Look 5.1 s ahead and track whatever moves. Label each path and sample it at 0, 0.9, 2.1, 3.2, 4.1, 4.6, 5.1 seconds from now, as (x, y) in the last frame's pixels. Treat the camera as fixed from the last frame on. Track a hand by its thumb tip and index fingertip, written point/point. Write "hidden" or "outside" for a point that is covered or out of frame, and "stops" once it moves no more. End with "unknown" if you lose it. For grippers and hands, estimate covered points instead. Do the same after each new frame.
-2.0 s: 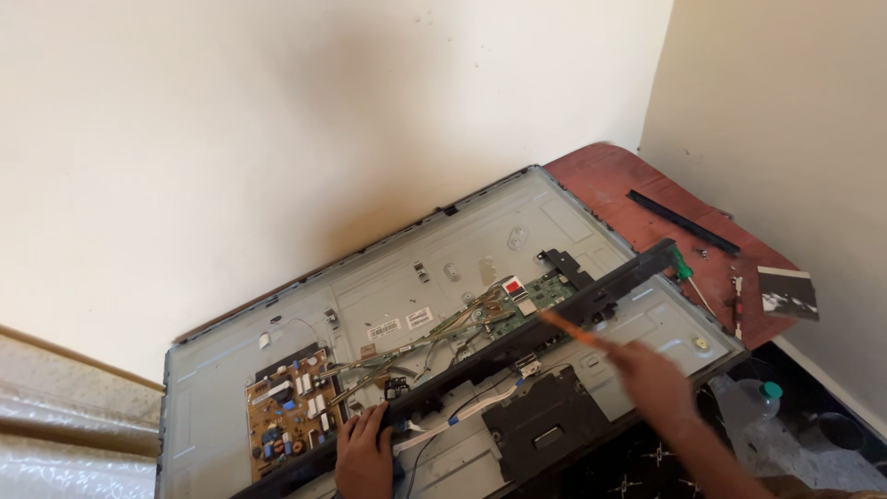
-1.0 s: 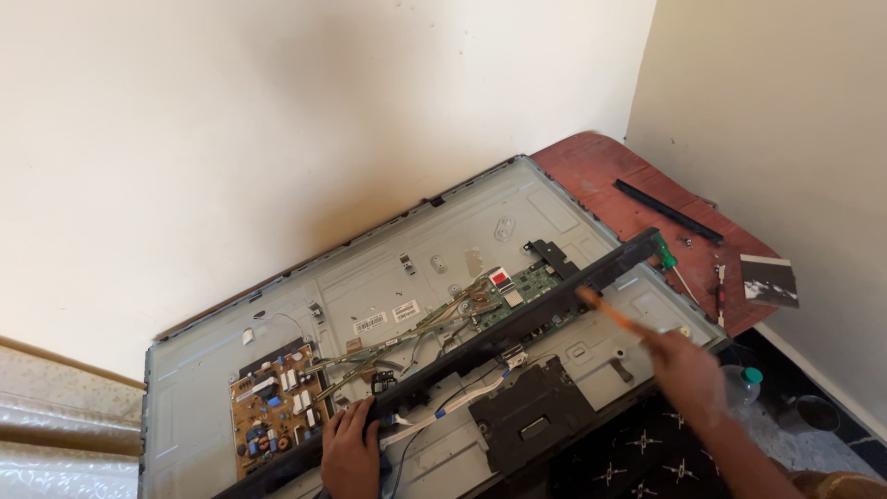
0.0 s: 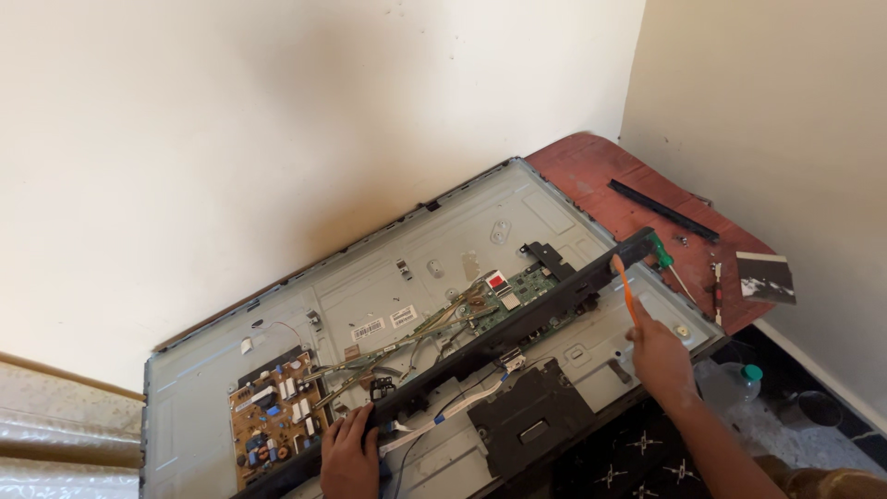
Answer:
orange toothbrush: (629, 297) (631, 283) (643, 270) (427, 407) (438, 397) (544, 344) (490, 379)
long black TV bezel strip: (449, 370) (448, 369) (445, 375) (431, 386) stops
left hand: (374, 431)/(367, 406) (373, 427)/(366, 403) (374, 429)/(367, 406) (361, 450)/(343, 424) (354, 453)/(333, 433) stops
right hand: (638, 328)/(637, 297) (636, 321)/(636, 285) (653, 301)/(647, 271) (462, 427)/(434, 404) (481, 416)/(450, 393) (569, 369)/(545, 347) (515, 378)/(493, 373)

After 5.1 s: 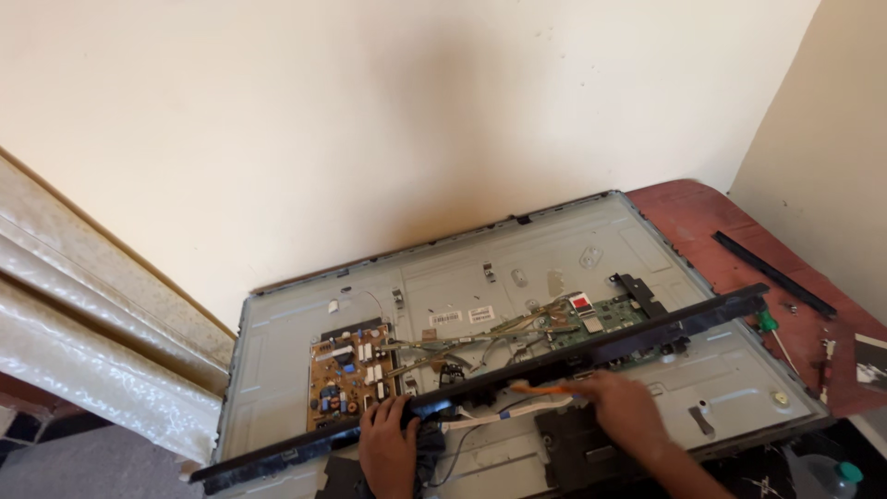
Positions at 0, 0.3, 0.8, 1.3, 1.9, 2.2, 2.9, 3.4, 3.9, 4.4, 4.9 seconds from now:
orange toothbrush: (559, 390) (516, 399) (514, 404) (523, 402) (518, 401) (526, 394) (568, 386) (566, 382) (499, 391) (509, 389) (522, 380)
right hand: (585, 396)/(563, 384) (557, 403)/(522, 391) (553, 406)/(522, 397) (564, 403)/(529, 393) (555, 401)/(524, 391) (567, 399)/(532, 386) (600, 391)/(577, 375) (598, 394)/(572, 379) (530, 409)/(506, 388) (544, 411)/(514, 389) (550, 398)/(526, 381)

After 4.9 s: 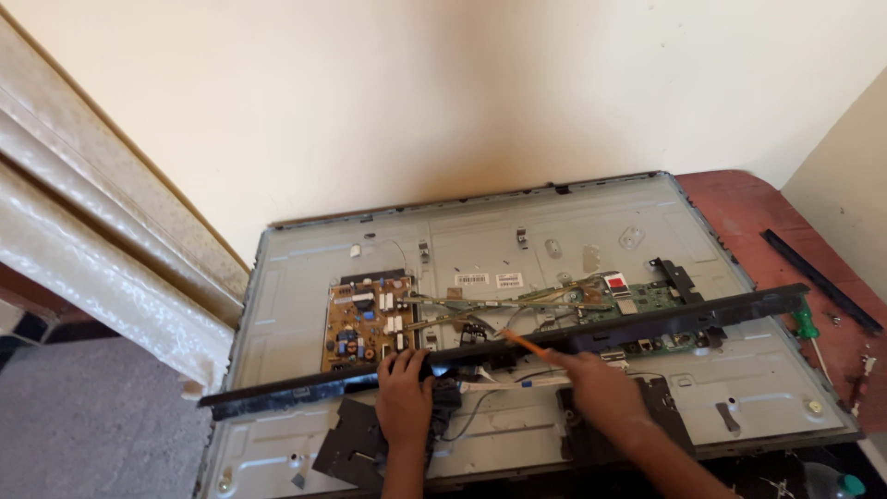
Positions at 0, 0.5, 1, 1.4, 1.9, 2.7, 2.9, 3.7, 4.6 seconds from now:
orange toothbrush: (543, 353) (459, 379) (467, 374) (518, 367) (484, 380) (488, 370) (457, 377) (511, 357) (611, 351)
left hand: (430, 380)/(423, 351) (426, 382)/(420, 350) (430, 379)/(424, 350) (430, 380)/(424, 350) (427, 383)/(425, 349) (425, 379)/(417, 342) (430, 383)/(409, 337) (425, 384)/(417, 346) (449, 372)/(446, 339)
right hand: (571, 375)/(547, 355) (494, 388)/(466, 378) (502, 378)/(473, 373) (557, 376)/(522, 363) (519, 387)/(491, 378) (523, 386)/(496, 366) (490, 393)/(467, 373) (549, 379)/(519, 356) (636, 380)/(621, 353)

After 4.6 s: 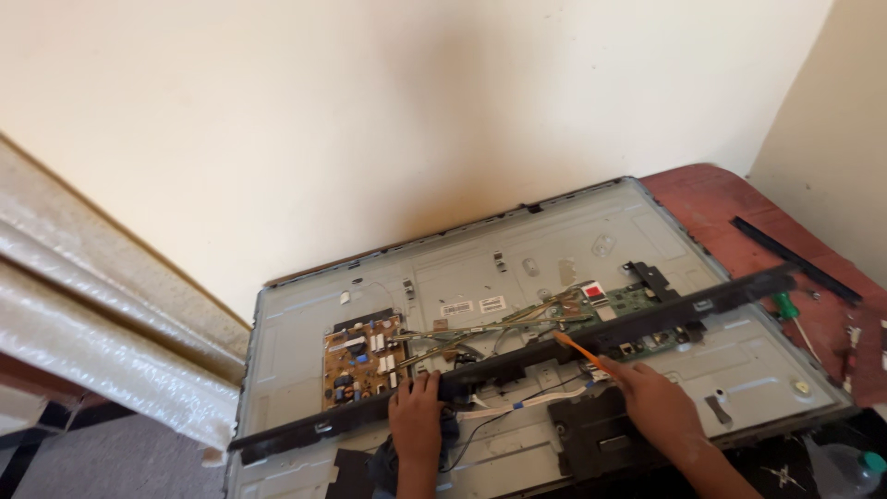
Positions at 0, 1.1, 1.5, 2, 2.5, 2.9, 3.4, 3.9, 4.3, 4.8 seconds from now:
orange toothbrush: (593, 359) (479, 381) (459, 400) (440, 405) (447, 413) (464, 394) (424, 406) (405, 422) (457, 403) (428, 402)
left hand: (442, 405)/(434, 372) (394, 427)/(377, 401) (398, 429)/(380, 395) (387, 425)/(375, 399) (387, 426)/(377, 401) (387, 427)/(377, 400) (389, 428)/(363, 397) stops
right hand: (621, 383)/(604, 359) (523, 382)/(487, 376) (500, 395)/(466, 394) (476, 401)/(449, 401) (482, 408)/(453, 409) (500, 398)/(470, 388) (464, 411)/(430, 404) (439, 418)/(410, 417) (491, 404)/(461, 399) (468, 402)/(438, 398)

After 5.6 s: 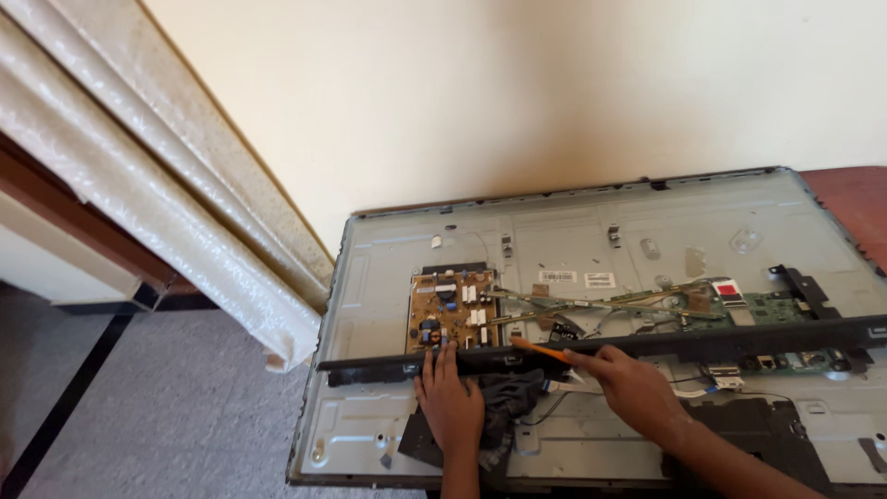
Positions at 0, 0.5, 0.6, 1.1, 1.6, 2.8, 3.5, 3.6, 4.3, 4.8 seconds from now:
orange toothbrush: (556, 355) (432, 362) (444, 365) (393, 377) (376, 339) (377, 350) (376, 356) (390, 353) (395, 341) (370, 342)
long black TV bezel strip: (613, 351) (611, 349) (609, 348) (588, 348) (602, 338) (611, 351) (605, 343) (604, 344) (593, 343) (589, 348)
left hand: (464, 380)/(449, 344) (462, 384)/(418, 343) (459, 383)/(416, 341) (447, 379)/(411, 356) (473, 367)/(462, 344) (488, 373)/(472, 345) (482, 368)/(467, 343) (480, 367)/(460, 343) (470, 366)/(450, 344) (468, 362)/(453, 341)
right hand: (589, 374)/(558, 353) (469, 376)/(439, 360) (486, 371)/(451, 361) (422, 353)/(414, 356) (400, 322)/(376, 330) (399, 358)/(385, 346) (391, 360)/(390, 353) (408, 358)/(401, 348) (425, 345)/(405, 334) (410, 349)/(381, 339)

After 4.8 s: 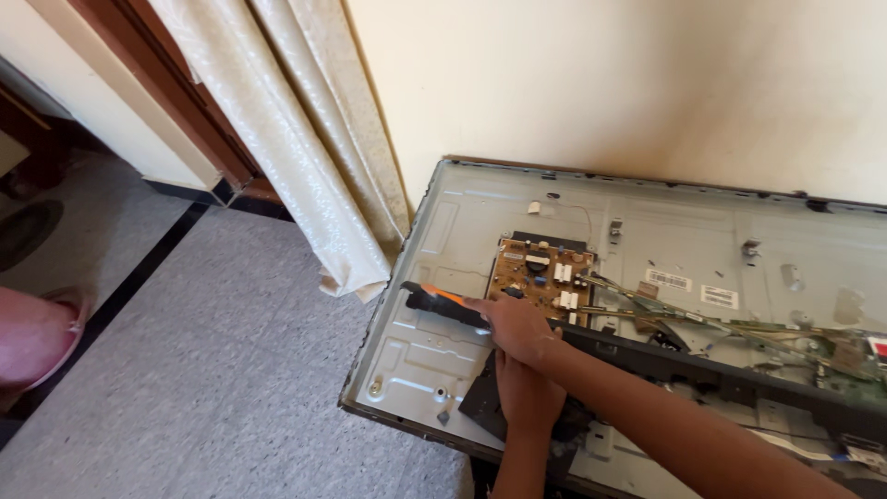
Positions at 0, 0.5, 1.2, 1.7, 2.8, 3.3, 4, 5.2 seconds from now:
orange toothbrush: (457, 299) (446, 292) (510, 319) (667, 380) outside outside outside outside
long black TV bezel strip: (721, 387) (734, 388) (749, 396) (739, 389) (724, 377) (714, 383) (730, 393) (725, 389)
dark cloth: (571, 426) (571, 426) (571, 426) (571, 426) (571, 426) (571, 426) (571, 426) (810, 410)
left hand: (559, 354)/(548, 326) (574, 366)/(563, 334) (562, 365)/(556, 343) (551, 363)/(542, 338) (535, 348)/(535, 315) (533, 343)/(535, 316) (573, 373)/(561, 351) (575, 343)/(565, 347)
right hand: (498, 320)/(468, 300) (487, 320)/(449, 297) (546, 329)/(518, 315) (700, 402)/(659, 379) outside outside outside (836, 465)/(851, 417)

